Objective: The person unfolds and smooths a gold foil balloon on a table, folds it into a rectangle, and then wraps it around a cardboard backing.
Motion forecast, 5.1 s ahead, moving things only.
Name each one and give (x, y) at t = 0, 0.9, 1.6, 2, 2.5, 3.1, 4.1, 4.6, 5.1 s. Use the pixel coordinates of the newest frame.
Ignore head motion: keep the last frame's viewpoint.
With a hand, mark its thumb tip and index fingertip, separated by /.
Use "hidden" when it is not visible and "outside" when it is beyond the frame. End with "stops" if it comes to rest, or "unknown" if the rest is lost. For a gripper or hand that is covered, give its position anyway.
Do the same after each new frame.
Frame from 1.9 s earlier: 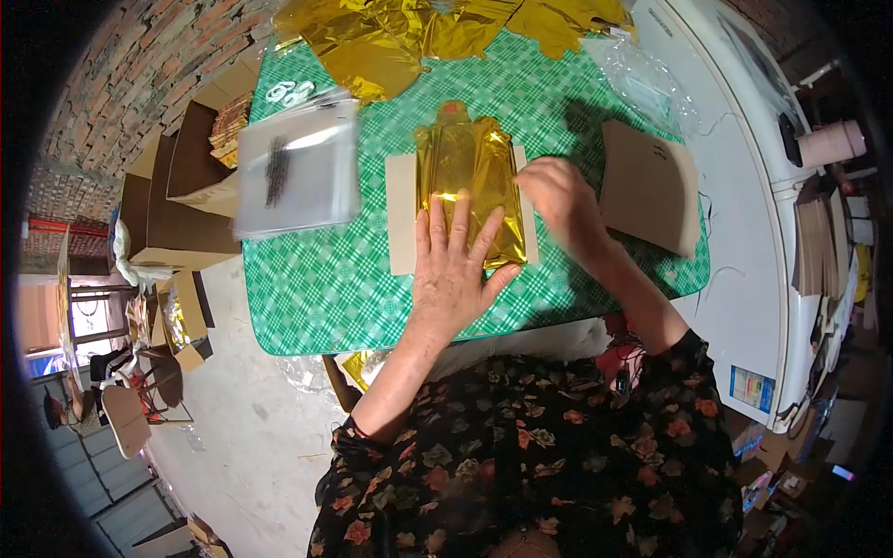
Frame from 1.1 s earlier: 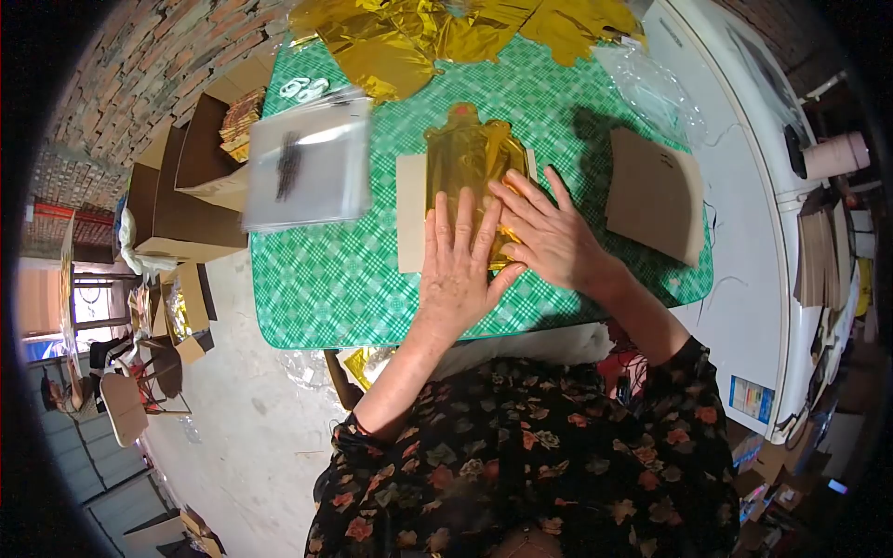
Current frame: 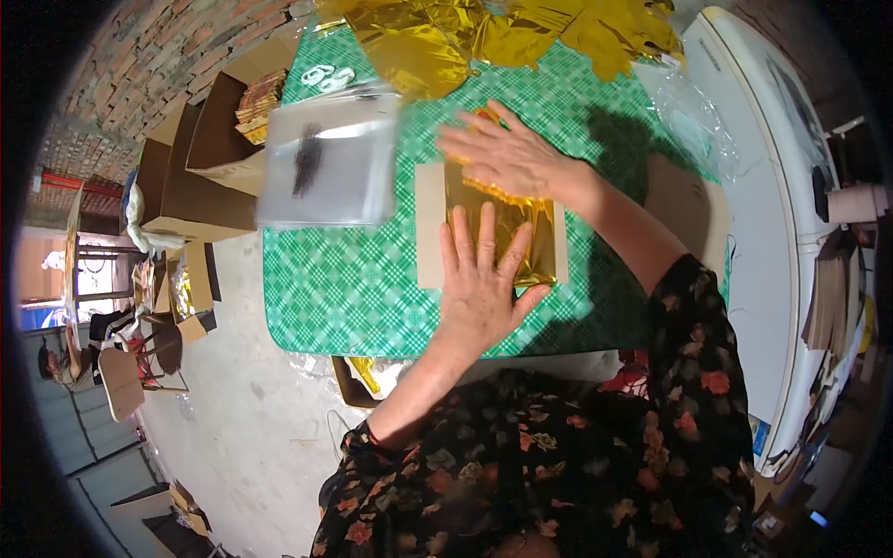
folded gold foil balloon: (498, 204) (501, 209) (499, 205) (499, 205) (499, 204) (500, 288) (504, 402) (513, 253) (518, 250)
printed cardboard backing card: (490, 225) (490, 225) (490, 225) (490, 225) (491, 223) (489, 306) (499, 408) (511, 243) (513, 235)
left hand: (545, 287)/(527, 224) (536, 275)/(518, 219) (526, 225)/(522, 176) (522, 223)/(518, 176) (517, 222)/(515, 176) (517, 315)/(522, 265) (452, 402)/(467, 342) (465, 187)/(467, 156) (459, 186)/(466, 153)
right hand: (464, 170)/(441, 138) (537, 269)/(530, 223) (540, 275)/(533, 230) (525, 244)/(530, 190) (535, 183)/(544, 155) (545, 319)/(553, 267) (577, 372)/(574, 347) (560, 187)/(559, 179) (574, 186)/(573, 160)

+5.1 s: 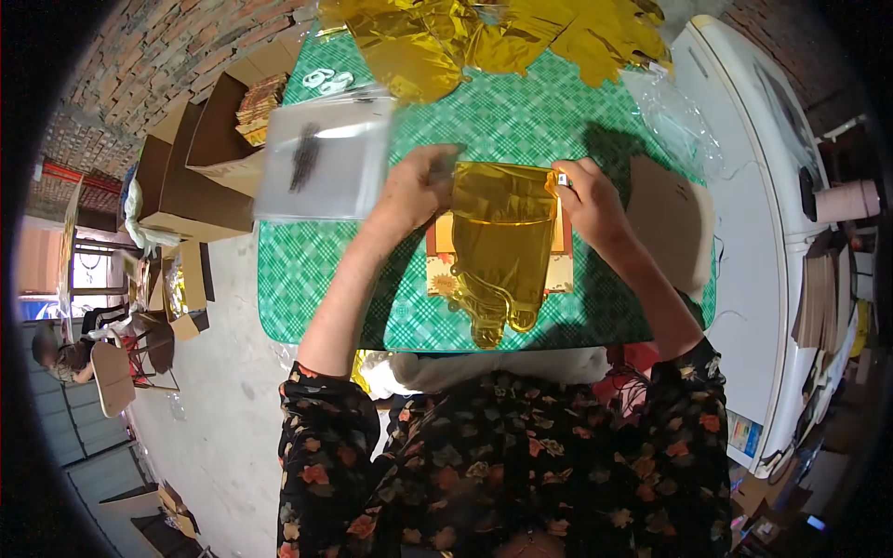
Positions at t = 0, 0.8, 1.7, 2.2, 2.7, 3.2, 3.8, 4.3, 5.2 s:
left hand: (448, 184)/(456, 154) (446, 174)/(456, 147) (499, 343)/(501, 292) (504, 294)/(509, 238) (508, 186)/(527, 148) (522, 209)/(540, 165) (520, 219)/(539, 178) stops
right hand: (559, 186)/(558, 161) (553, 270)/(546, 244) (564, 269)/(561, 240) (561, 263)/(560, 237) (561, 265)/(562, 237) (562, 267)/(561, 237) (550, 259)/(557, 218) (521, 327)/(515, 263) (528, 306)/(543, 238)

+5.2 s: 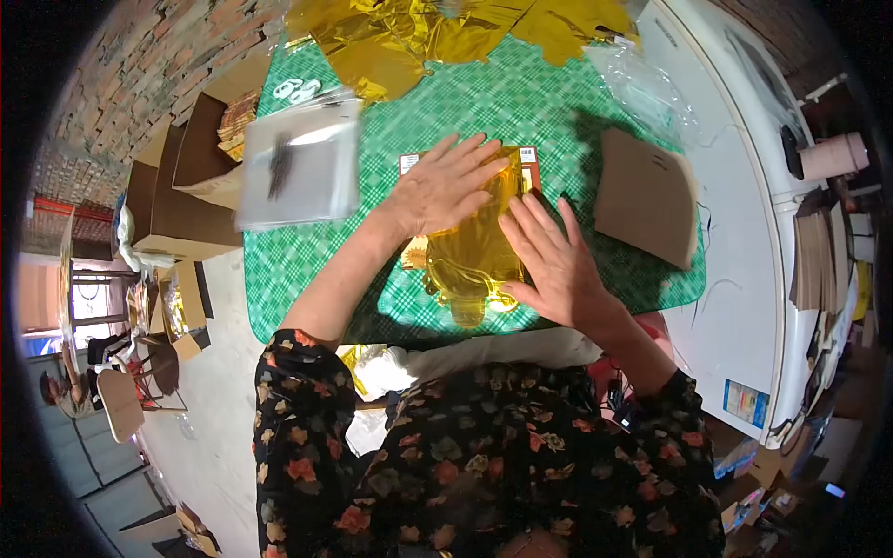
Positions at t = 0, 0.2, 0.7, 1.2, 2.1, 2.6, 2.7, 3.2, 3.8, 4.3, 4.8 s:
folded gold foil balloon: (474, 229) (474, 229) (475, 229) (472, 234) (476, 241) (475, 248) stops
printed cardboard backing card: (470, 209) (470, 209) (470, 209) (472, 211) (525, 379) (616, 236) (626, 193) (550, 105) (501, 117) stops
right hand: (505, 287)/(511, 217) (499, 279)/(510, 213) (498, 279)/(509, 212) (523, 295)/(536, 232) (621, 408)/(625, 409) (720, 216)/(716, 205) (724, 181)/(714, 171) (618, 88)/(623, 85) (528, 234)/(538, 233) (511, 243)/(529, 246) (517, 240)/(529, 245)

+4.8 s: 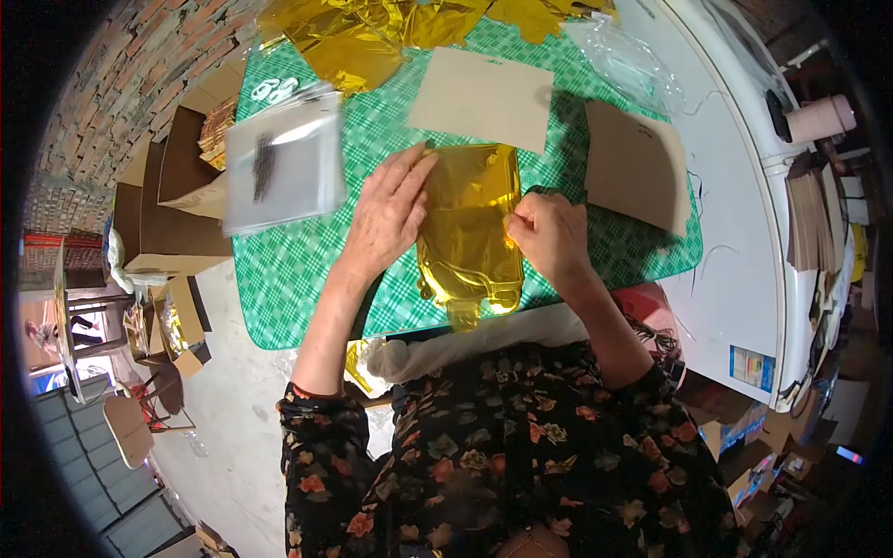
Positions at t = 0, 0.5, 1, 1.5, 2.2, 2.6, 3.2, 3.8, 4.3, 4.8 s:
left hand: (418, 199)/(433, 156) (447, 189)/(458, 154) (471, 195)/(487, 156) (482, 202)/(504, 165) (479, 202)/(502, 157) (473, 200)/(502, 162) (492, 223)/(499, 175) (474, 200)/(462, 152) (468, 198)/(461, 153) (468, 198)/(461, 154)
right hand: (510, 218)/(523, 222) (517, 223)/(529, 219) (518, 225)/(530, 220) (523, 224)/(536, 215) (506, 218)/(514, 168) (494, 239)/(508, 180) (494, 241)/(509, 184) (492, 241)/(510, 184) (489, 226)/(504, 168) (498, 207)/(513, 161)

